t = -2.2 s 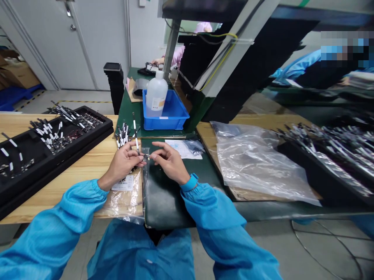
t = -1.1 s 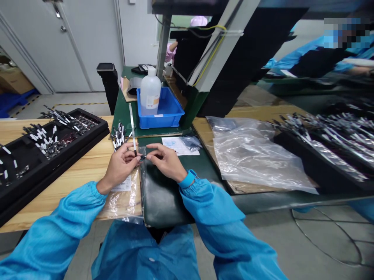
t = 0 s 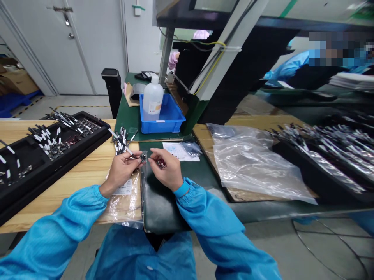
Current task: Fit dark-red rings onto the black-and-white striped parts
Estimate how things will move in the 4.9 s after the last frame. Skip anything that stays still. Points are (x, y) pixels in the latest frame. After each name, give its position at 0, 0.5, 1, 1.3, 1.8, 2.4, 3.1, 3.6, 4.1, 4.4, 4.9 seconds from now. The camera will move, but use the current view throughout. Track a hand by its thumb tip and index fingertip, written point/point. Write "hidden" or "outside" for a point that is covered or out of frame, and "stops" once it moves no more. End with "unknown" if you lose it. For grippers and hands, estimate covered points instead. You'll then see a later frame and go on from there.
black-and-white striped part: (124, 145) (125, 150) (125, 153) (125, 154) (123, 148) (55, 142) (0, 160) hidden hidden hidden hidden
black-and-white striped part: hidden hidden hidden hidden hidden hidden hidden hidden hidden (121, 149) (129, 136)
left hand: (144, 159)/(142, 153) (145, 163)/(146, 157) (145, 165)/(147, 158) (145, 166)/(148, 158) (144, 163)/(146, 156) (68, 147)/(59, 136) (13, 163)/(8, 166) (120, 175)/(115, 182) (131, 168)/(119, 176) (131, 161)/(119, 168) (140, 153)/(134, 153)
right hand: (152, 158)/(149, 150) (150, 159)/(148, 149) (151, 158)/(151, 145) (150, 159)/(149, 148) (150, 159)/(147, 151) (153, 157)/(150, 151) (153, 157)/(150, 155) (163, 150)/(160, 148) (169, 146)/(166, 144) (163, 156)/(162, 157) (162, 160)/(161, 162)

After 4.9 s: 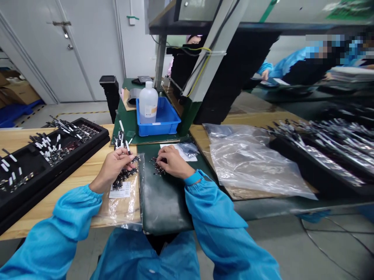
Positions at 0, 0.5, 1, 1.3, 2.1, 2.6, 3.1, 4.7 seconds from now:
black-and-white striped part: (126, 140) (134, 143) (134, 145) (135, 147) (141, 144) (131, 146) (127, 147) (126, 155)
left hand: (136, 156)/(131, 156) (140, 161)/(135, 159) (141, 163)/(136, 160) (143, 164)/(137, 160) (143, 167)/(140, 163) (144, 167)/(143, 170) (144, 164)/(143, 163) (142, 164)/(144, 162)
right hand: (160, 161)/(159, 164) (151, 161)/(150, 163) (149, 163)/(148, 165) (149, 164)/(147, 166) (148, 167)/(147, 168) (149, 166)/(147, 167) (150, 164)/(145, 155) (147, 160)/(144, 154)

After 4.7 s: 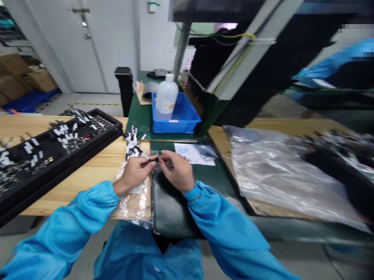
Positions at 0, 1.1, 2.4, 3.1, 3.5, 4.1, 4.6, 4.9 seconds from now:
black-and-white striped part: (140, 151) (24, 152) hidden hidden hidden hidden hidden hidden
black-and-white striped part: hidden hidden (124, 163) (141, 145) (142, 145) (148, 146) stops
small dark-red ring: hidden hidden hidden hidden (172, 151) (159, 159) stops
left hand: (156, 162)/(159, 161) (41, 159)/(31, 155) (135, 180)/(126, 184) (153, 159)/(149, 155) (154, 161)/(151, 155) (155, 160)/(151, 157) stops
right hand: (163, 159)/(160, 152) (166, 157)/(164, 155) (183, 151)/(178, 152) (179, 149)/(179, 152) (173, 151)/(172, 152) (161, 160)/(159, 160) (160, 162)/(158, 164) (160, 162)/(157, 164)

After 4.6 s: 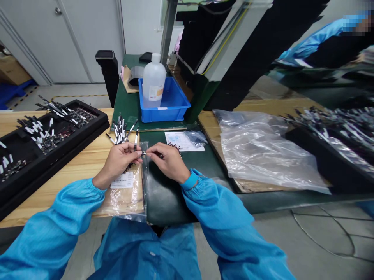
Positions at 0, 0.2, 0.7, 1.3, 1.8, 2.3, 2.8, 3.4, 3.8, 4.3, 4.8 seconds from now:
black-and-white striped part: (136, 138) (137, 139) (138, 139) (138, 139) (133, 138) (129, 138) (129, 141) (128, 147) (127, 149) (126, 147) (7, 131)
left hand: (144, 152)/(141, 150) (145, 152)/(141, 150) (146, 153)/(141, 151) (146, 154)/(142, 152) (147, 155)/(144, 151) (144, 151)/(141, 147) (146, 155)/(144, 149) (147, 159)/(148, 151) (148, 159)/(148, 152) (142, 149)/(144, 148) (26, 143)/(17, 130)
right hand: (149, 153)/(147, 155) (149, 154)/(146, 156) (150, 154)/(146, 155) (149, 155)/(148, 149) (150, 153)/(149, 150) (151, 152)/(148, 146) (151, 151)/(151, 142) (154, 151)/(153, 140) (153, 151)/(154, 141) (153, 150)/(155, 141) (156, 147)/(155, 140)

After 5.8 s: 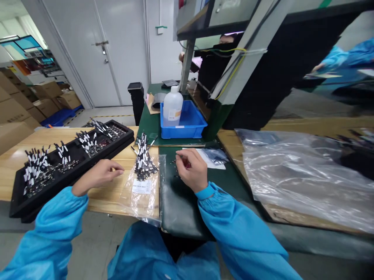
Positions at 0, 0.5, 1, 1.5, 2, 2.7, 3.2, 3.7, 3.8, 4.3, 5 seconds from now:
black-and-white striped part: hidden hidden (135, 147) (148, 141) (151, 141) (156, 150) (154, 151) (150, 152) (150, 152) (157, 151) (158, 150)
small dark-red ring: hidden hidden hidden hidden (185, 162) (169, 163) (168, 164) (166, 163) (166, 163) (170, 159) (166, 163)
left hand: (125, 172)/(124, 174) (147, 176)/(135, 178) (143, 158)/(136, 160) (158, 154)/(153, 154) (159, 158)/(154, 155) (159, 163)/(162, 162) (162, 165)/(163, 165) (165, 167)/(165, 169) (165, 168)/(166, 171) (161, 163)/(161, 155) (162, 161)/(160, 160)
right hand: (179, 156)/(177, 154) (186, 152)/(183, 152) (188, 154)/(186, 156) (187, 169)/(190, 172) (187, 160)/(191, 165) (170, 162)/(171, 166) (169, 163)/(170, 165) (167, 162)/(167, 162) (167, 162)/(167, 163) (170, 158)/(171, 160) (168, 162)/(168, 166)

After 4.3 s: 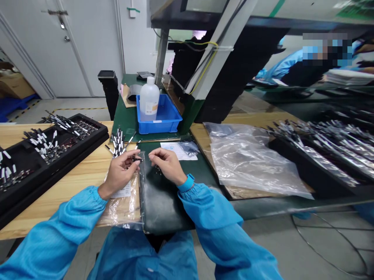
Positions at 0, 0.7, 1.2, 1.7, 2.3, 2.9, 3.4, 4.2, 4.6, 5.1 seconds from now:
black-and-white striped part: (135, 149) (136, 147) (136, 147) (137, 147) (137, 147) (138, 148) (138, 148) (129, 149) (128, 151) (126, 157)
left hand: (140, 162)/(140, 152) (141, 159)/(139, 157) (141, 159)/(138, 158) (142, 160)/(139, 158) (142, 160)/(139, 158) (143, 161)/(140, 159) (143, 160)/(140, 159) (140, 158)/(140, 155) (143, 166)/(143, 159) (145, 169)/(145, 165)
right hand: (149, 155)/(150, 157) (147, 160)/(147, 164) (146, 160)/(146, 164) (148, 161)/(147, 165) (148, 161)/(147, 165) (149, 163)/(148, 166) (148, 162)/(148, 166) (153, 157)/(154, 150) (149, 159)/(148, 155) (150, 160)/(150, 153)

